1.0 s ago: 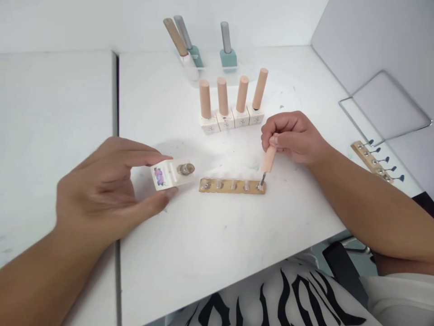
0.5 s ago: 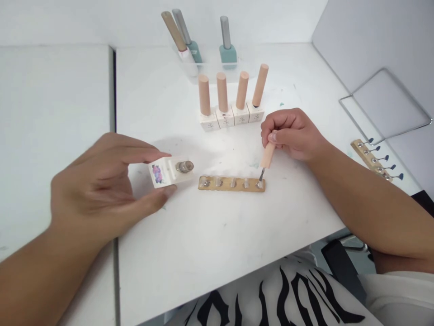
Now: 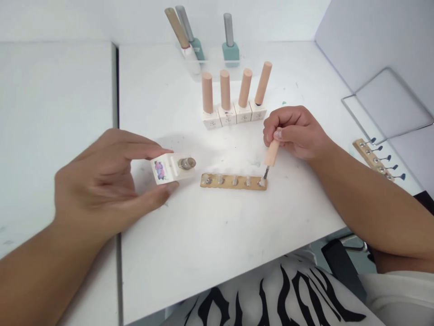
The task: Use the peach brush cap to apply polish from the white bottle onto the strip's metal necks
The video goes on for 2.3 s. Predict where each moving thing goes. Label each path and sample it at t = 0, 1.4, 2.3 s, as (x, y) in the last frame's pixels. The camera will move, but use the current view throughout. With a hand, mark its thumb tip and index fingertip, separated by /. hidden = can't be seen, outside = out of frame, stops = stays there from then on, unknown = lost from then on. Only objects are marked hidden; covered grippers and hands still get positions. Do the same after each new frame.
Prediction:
white polish bottle with purple label: (167, 168) (171, 169) (187, 177)
peach brush cap: (273, 151) (276, 151) (227, 164)
left hand: (176, 177)/(174, 151) (178, 179)/(172, 149) (190, 179)/(189, 166)
right hand: (274, 139)/(272, 142) (277, 131)/(274, 137) (242, 165)/(230, 163)

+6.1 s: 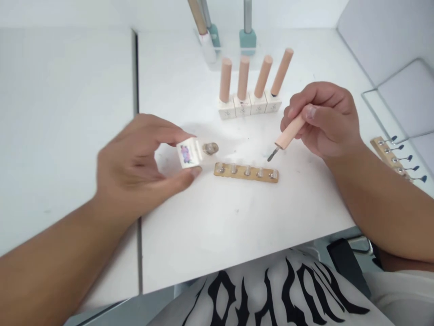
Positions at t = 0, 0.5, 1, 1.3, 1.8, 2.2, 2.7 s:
white polish bottle with purple label: (192, 152) (200, 157) (205, 157) (204, 152) (207, 147) (197, 130) (191, 121)
peach brush cap: (292, 130) (269, 130) (257, 139) (235, 141) (235, 131) (205, 103) (179, 94)
left hand: (198, 166)/(195, 138) (204, 168)/(205, 148) (206, 167)/(208, 147) (207, 161)/(208, 143) (210, 160)/(210, 142) (200, 145)/(194, 128) (193, 130)/(188, 116)
right hand: (297, 105)/(292, 117) (283, 118)/(273, 121) (269, 140)/(256, 130) (251, 141)/(226, 124) (250, 134)/(222, 64) (220, 103)/(184, 72) (187, 85)/(173, 80)

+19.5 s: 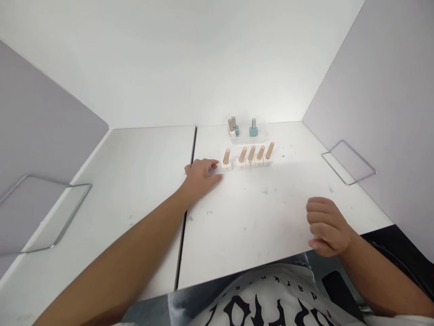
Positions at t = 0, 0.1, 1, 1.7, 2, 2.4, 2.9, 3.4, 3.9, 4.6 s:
left hand: (220, 176)/(219, 165) (221, 175)/(220, 166) (220, 175)/(219, 169) (222, 173)/(221, 169) (223, 173)/(223, 167) (225, 173)/(223, 170) (223, 175)/(224, 178) (221, 177)/(224, 177) (220, 178)/(209, 182) (221, 179)/(208, 185)
right hand: (314, 246)/(323, 245) (286, 234)/(298, 230) (230, 252)/(232, 244) (231, 251)/(230, 243) (231, 250)/(232, 242) (230, 250)/(233, 242) (231, 242)/(234, 235) (233, 241)/(240, 234) (236, 240)/(245, 234) (235, 241)/(245, 233)

